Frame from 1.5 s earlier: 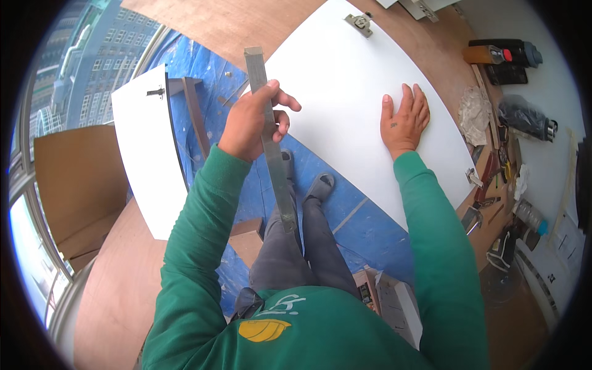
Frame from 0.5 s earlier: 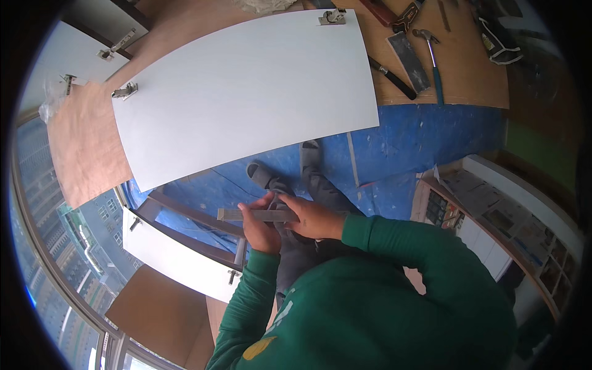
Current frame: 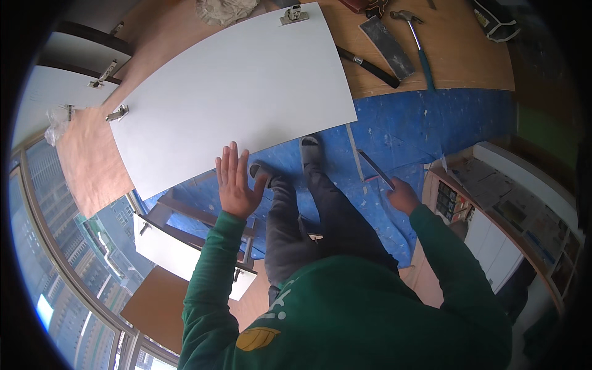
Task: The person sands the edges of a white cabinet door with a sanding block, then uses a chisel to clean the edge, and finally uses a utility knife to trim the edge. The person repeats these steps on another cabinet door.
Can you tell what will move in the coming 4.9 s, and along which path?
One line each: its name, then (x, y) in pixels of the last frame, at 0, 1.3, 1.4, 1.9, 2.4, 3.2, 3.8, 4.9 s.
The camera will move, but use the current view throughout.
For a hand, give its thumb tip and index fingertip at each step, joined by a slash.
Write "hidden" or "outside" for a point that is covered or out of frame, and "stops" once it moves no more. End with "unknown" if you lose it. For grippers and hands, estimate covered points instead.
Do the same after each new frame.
long flat metal blade: (379, 172) outside outside (202, 12) (197, 16) stops
wooden sanding block: (387, 48) (387, 48) (387, 48) (387, 48) (387, 48) (394, 35) (325, 95) (199, 194)
left hand: (259, 173)/(241, 150) (262, 89)/(240, 67) (240, 90)/(217, 72) (150, 177)/(136, 178) (276, 159)/(264, 135) (211, 180)/(186, 170) (182, 200)/(178, 204) (195, 195)/(182, 193)
right hand: (384, 190)/(389, 188) (331, 2)/outside outside (219, 8)/outside (333, 10)/(339, 8) (388, 48)/(402, 29) (321, 100)/(319, 85) (143, 109)/(134, 92)

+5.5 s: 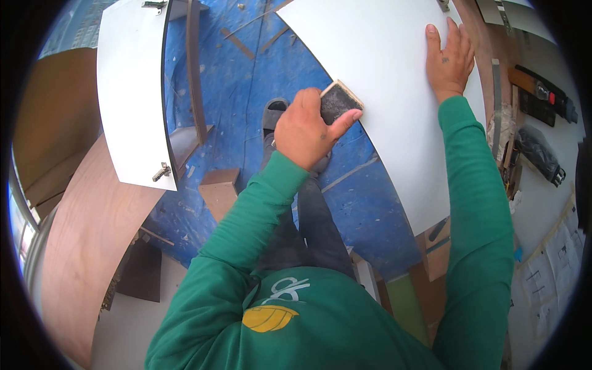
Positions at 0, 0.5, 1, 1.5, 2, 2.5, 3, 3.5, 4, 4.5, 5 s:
wooden sanding block: (332, 109) (335, 120) (340, 128) (295, 74) (288, 55) (287, 40) (299, 53) (254, 73) (288, 54) (270, 23) (268, 29)
left hand: (357, 117)/(319, 101) (357, 120)/(317, 114) (362, 129)/(319, 119) (330, 82)/(280, 83) (327, 61)/(279, 70) (319, 36)/(275, 49) (324, 45)/(277, 52) (258, 36)/(246, 56) (309, 40)/(283, 32) (298, 7)/(266, 9) outside/(267, 9)

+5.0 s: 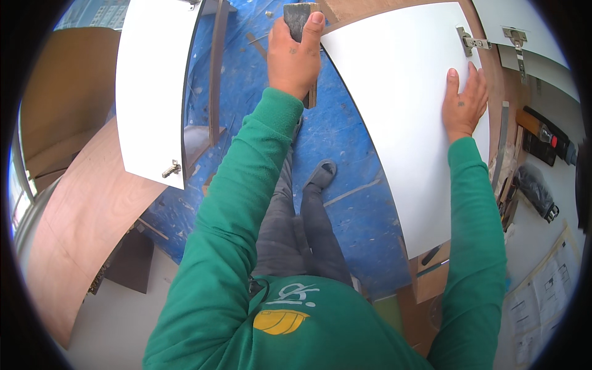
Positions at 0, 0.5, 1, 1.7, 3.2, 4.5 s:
wooden sanding block: (303, 50) (308, 56) (326, 79) (303, 62) (320, 63) (344, 100)
left hand: (326, 21)/(304, 29) (308, 20)/(306, 37) (329, 52)/(320, 59) (311, 26)/(309, 38) (346, 77)/(313, 36) (358, 122)/(349, 79)

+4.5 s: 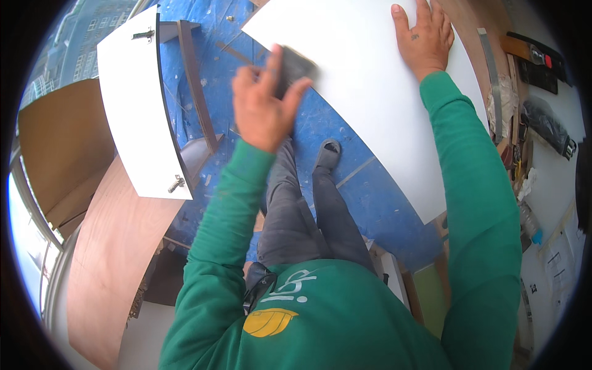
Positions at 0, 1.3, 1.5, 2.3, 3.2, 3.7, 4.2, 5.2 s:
wooden sanding block: (289, 76) (267, 58) (348, 149) (367, 208) (359, 203) (272, 99) (222, 71) (274, 90)
left hand: (313, 92)/(286, 54) (290, 68)/(258, 32) (363, 159)/(362, 122) (377, 227)/(390, 195) (369, 224)/(380, 202) (275, 111)/(277, 86) (224, 45)/(213, 43) (289, 69)/(270, 73)

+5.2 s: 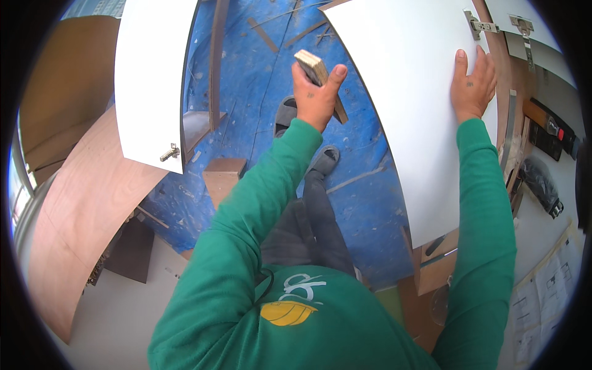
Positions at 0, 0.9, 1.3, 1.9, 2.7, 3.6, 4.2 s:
wooden sanding block: (321, 83) (336, 82) (377, 166) (301, 187) (381, 269) (442, 244) (439, 256)
left hand: (348, 69)/(319, 64) (364, 64)/(329, 57) (394, 177)/(370, 151) (313, 195)/(298, 167) (351, 195)/(338, 187) (220, 166)/(217, 157) (215, 178)/(206, 171)

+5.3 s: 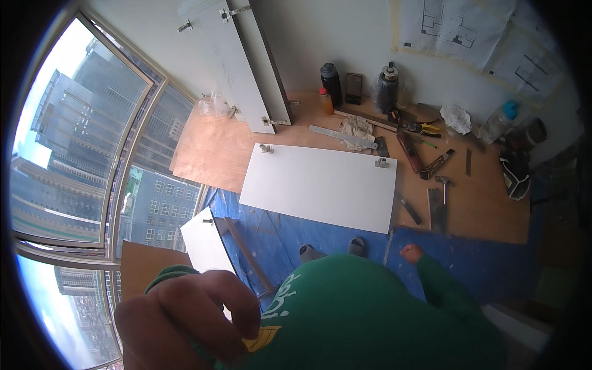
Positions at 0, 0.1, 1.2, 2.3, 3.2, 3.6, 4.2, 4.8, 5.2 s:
white cabinet door with hinges and wood-grain face: (320, 186) (320, 186) (320, 186) (303, 190) (357, 144) (413, 126) (482, 144) (453, 338) (460, 345)
right hand: (396, 254)/(400, 253) (399, 254)/(403, 253) (363, 242)/(363, 245) (322, 243)/(322, 249) (329, 257)/(347, 243) (369, 195)/(395, 185) (513, 74)/(527, 113) unknown

